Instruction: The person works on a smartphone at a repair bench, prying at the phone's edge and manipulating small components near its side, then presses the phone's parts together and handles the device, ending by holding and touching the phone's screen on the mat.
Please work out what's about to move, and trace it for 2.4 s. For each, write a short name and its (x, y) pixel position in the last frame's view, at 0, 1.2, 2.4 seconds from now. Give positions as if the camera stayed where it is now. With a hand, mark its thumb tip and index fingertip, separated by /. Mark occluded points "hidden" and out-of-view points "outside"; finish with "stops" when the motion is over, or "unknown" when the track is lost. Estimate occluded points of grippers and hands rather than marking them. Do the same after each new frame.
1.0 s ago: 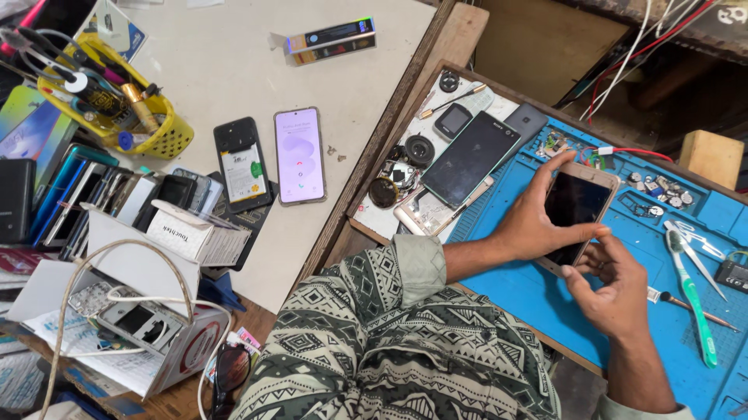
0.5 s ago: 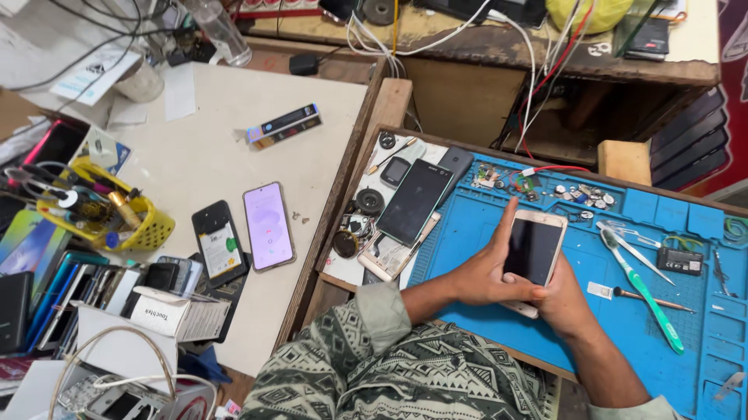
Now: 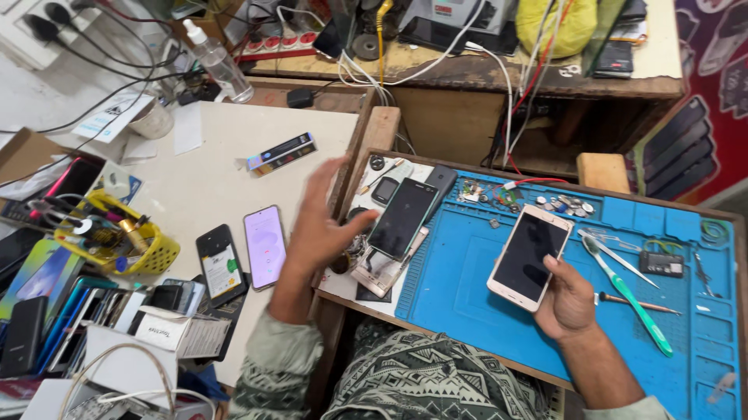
gold-white smartphone with dark screen: (529, 258) (546, 250) (547, 251)
smartphone with lit lilac screen: (265, 246) (265, 246) (118, 214)
left hand: (376, 217)/(341, 158) (276, 305)/(224, 241) (127, 237)/(137, 196)
right hand: (548, 258)/(524, 240) (564, 265)/(543, 241) (564, 259)/(551, 228)

